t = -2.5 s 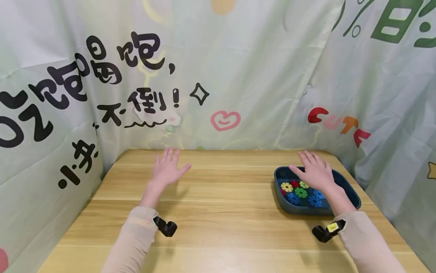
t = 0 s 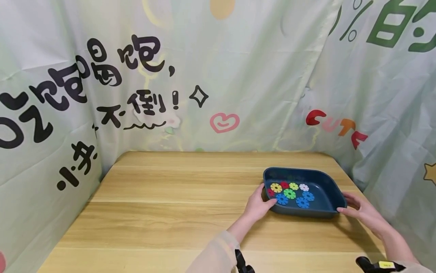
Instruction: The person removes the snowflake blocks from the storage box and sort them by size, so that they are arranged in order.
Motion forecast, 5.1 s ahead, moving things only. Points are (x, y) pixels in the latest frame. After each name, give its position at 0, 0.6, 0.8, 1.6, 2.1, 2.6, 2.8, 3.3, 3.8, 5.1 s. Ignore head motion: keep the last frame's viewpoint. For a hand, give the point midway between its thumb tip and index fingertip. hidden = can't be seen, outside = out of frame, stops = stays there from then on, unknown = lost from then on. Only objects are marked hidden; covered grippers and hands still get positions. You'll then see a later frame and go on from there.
dark blue storage box: (304, 193) (283, 191) (273, 191) (244, 197) (225, 205) (217, 211) (214, 213) (211, 216) stops
large blue snowflake block: (302, 202) (282, 201) (273, 201) (246, 207) (229, 216) (221, 222) (219, 224) (215, 228) stops
large green snowflake block: (290, 193) (270, 193) (262, 192) (235, 198) (218, 206) (210, 212) (209, 214) (205, 217) stops
large blue snowflake block: (281, 199) (262, 199) (253, 198) (225, 205) (208, 214) (199, 220) (197, 222) (193, 225) stops
large yellow snowflake block: (276, 188) (258, 187) (249, 187) (223, 193) (206, 201) (198, 206) (196, 208) (192, 210) stops
left hand: (274, 192) (252, 191) (243, 191) (212, 199) (192, 209) unknown
right hand: (345, 201) (322, 199) (313, 199) (283, 203) (266, 211) (259, 217) (257, 219) (253, 222) (254, 213) (215, 223)

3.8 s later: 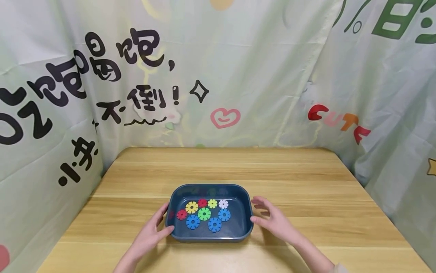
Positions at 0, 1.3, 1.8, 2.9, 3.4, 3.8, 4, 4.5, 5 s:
large blue snowflake block: (215, 224) (215, 224) (214, 224) (241, 194) (267, 203) (261, 210) stops
right hand: (255, 209) (216, 218) (218, 226) (246, 194) (272, 203) (267, 209) (267, 210) (268, 210) (261, 190)

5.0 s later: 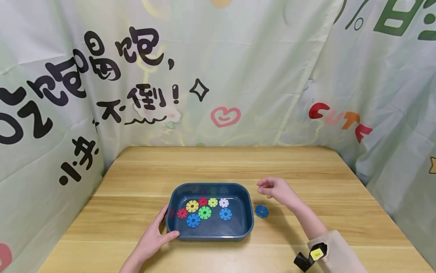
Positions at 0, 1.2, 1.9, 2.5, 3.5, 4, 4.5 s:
large green snowflake block: (205, 212) (205, 212) (205, 213) (208, 210) (267, 196) (279, 212) (276, 212)
right hand: (261, 189) (209, 211) (207, 215) (210, 208) (272, 195) (285, 210) (283, 210)

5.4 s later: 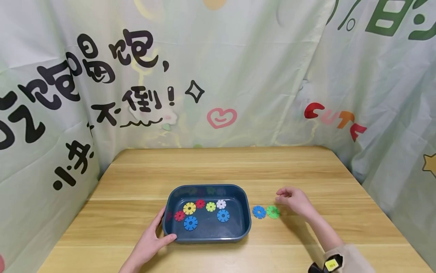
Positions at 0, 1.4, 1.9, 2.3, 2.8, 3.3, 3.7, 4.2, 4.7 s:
large blue snowflake block: (190, 223) (190, 223) (190, 225) (191, 224) (196, 223) (215, 204) (242, 196) (278, 197) (289, 209)
right hand: (280, 199) (193, 218) (192, 226) (194, 226) (202, 220) (221, 202) (250, 195) (285, 197) (297, 209)

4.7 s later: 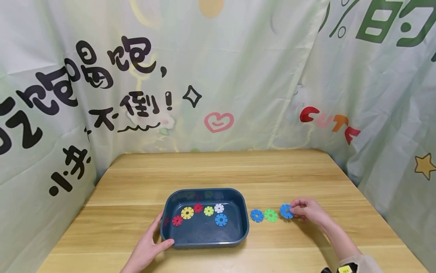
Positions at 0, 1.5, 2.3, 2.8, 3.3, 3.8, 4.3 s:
right hand: (294, 211) (293, 208) (254, 188) (213, 196) (189, 204) (187, 211) (187, 217)

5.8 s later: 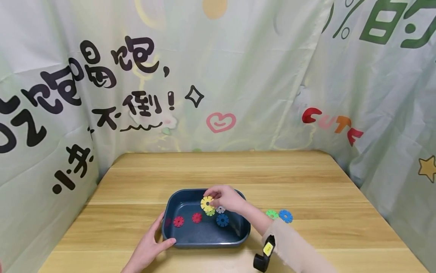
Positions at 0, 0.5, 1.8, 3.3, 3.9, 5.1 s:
large yellow snowflake block: (208, 203) (234, 196) (304, 211) (300, 216) stops
right hand: (210, 201) (239, 194) (309, 208) (308, 214) (293, 193) (222, 206)

